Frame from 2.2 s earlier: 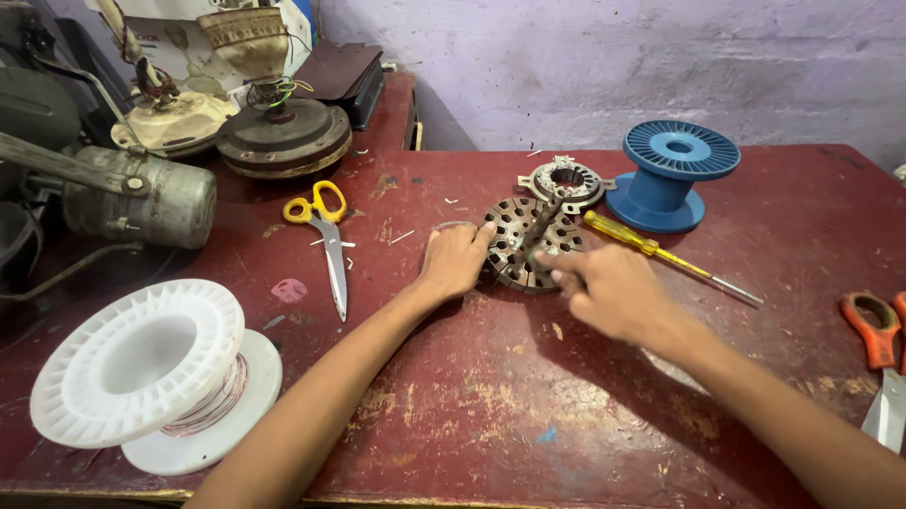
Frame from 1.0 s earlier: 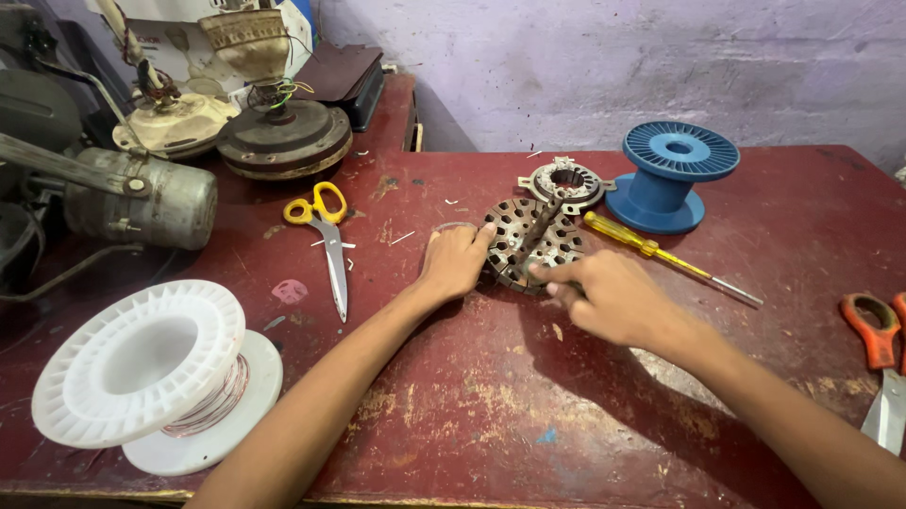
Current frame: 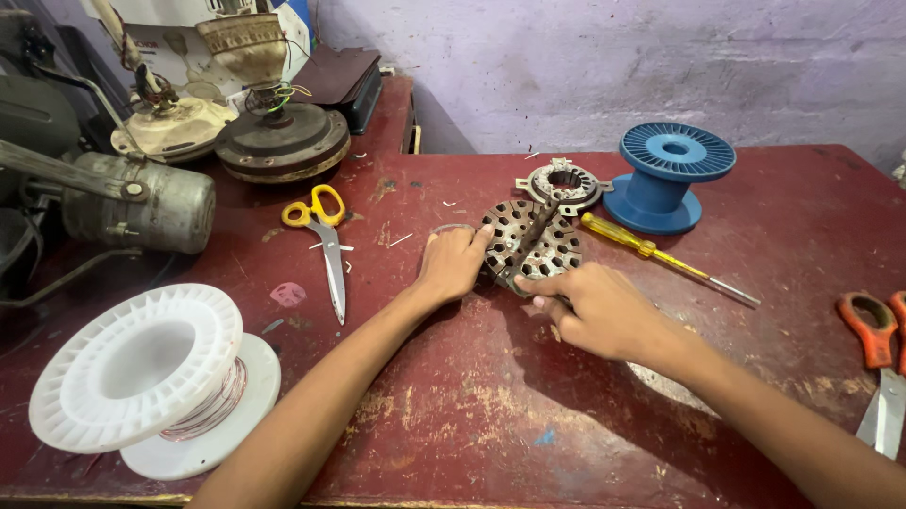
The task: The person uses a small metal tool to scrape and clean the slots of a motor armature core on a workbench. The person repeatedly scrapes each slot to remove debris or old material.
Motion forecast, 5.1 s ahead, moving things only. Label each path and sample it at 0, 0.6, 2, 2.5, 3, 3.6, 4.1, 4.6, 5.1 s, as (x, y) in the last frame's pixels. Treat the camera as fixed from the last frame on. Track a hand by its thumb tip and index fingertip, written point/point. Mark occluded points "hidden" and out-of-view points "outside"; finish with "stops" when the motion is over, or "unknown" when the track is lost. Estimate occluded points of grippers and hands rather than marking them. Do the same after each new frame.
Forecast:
small metal scraping tool: (541, 294) (560, 269) (554, 268) (550, 281) (550, 287) (554, 279) (552, 274) (552, 279) (548, 281)
right hand: (550, 301)/(509, 276) (574, 280)/(550, 258) (566, 281)/(537, 257) (558, 290)/(522, 266) (561, 294)/(528, 282) (565, 292)/(532, 272) (565, 289)/(540, 267) (560, 284)/(538, 262) (548, 286)/(528, 265)

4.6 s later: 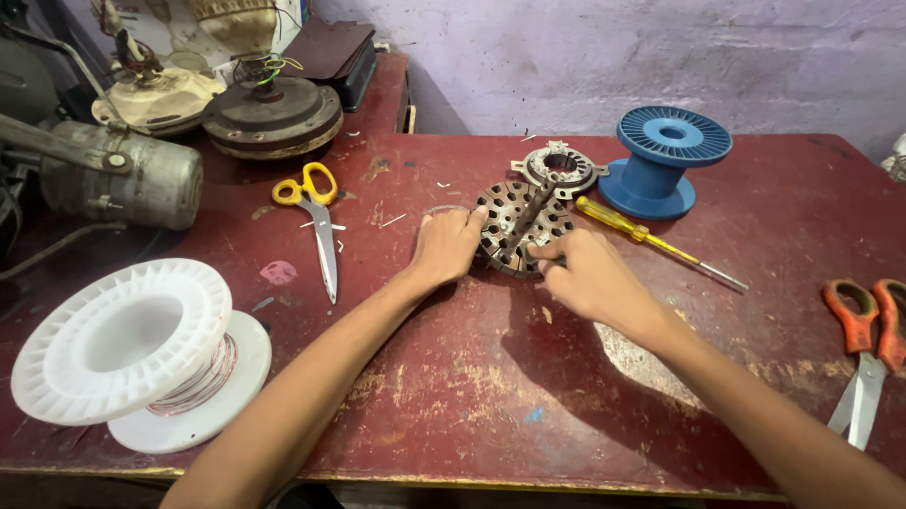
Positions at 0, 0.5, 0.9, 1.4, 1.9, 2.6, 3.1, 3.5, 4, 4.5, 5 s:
small metal scraping tool: (546, 260) (543, 262) (541, 264) (547, 259) (514, 265) (524, 249) (496, 259) (508, 263) (549, 267) (570, 259) (572, 263)
right hand: (554, 265)/(533, 242) (542, 267)/(523, 246) (546, 268)/(515, 245) (564, 272)/(537, 250) (545, 283)/(501, 250) (537, 258)/(508, 235) (524, 270)/(489, 247) (531, 271)/(499, 254) (567, 278)/(542, 270) (586, 270)/(574, 277) (579, 274)/(564, 259)

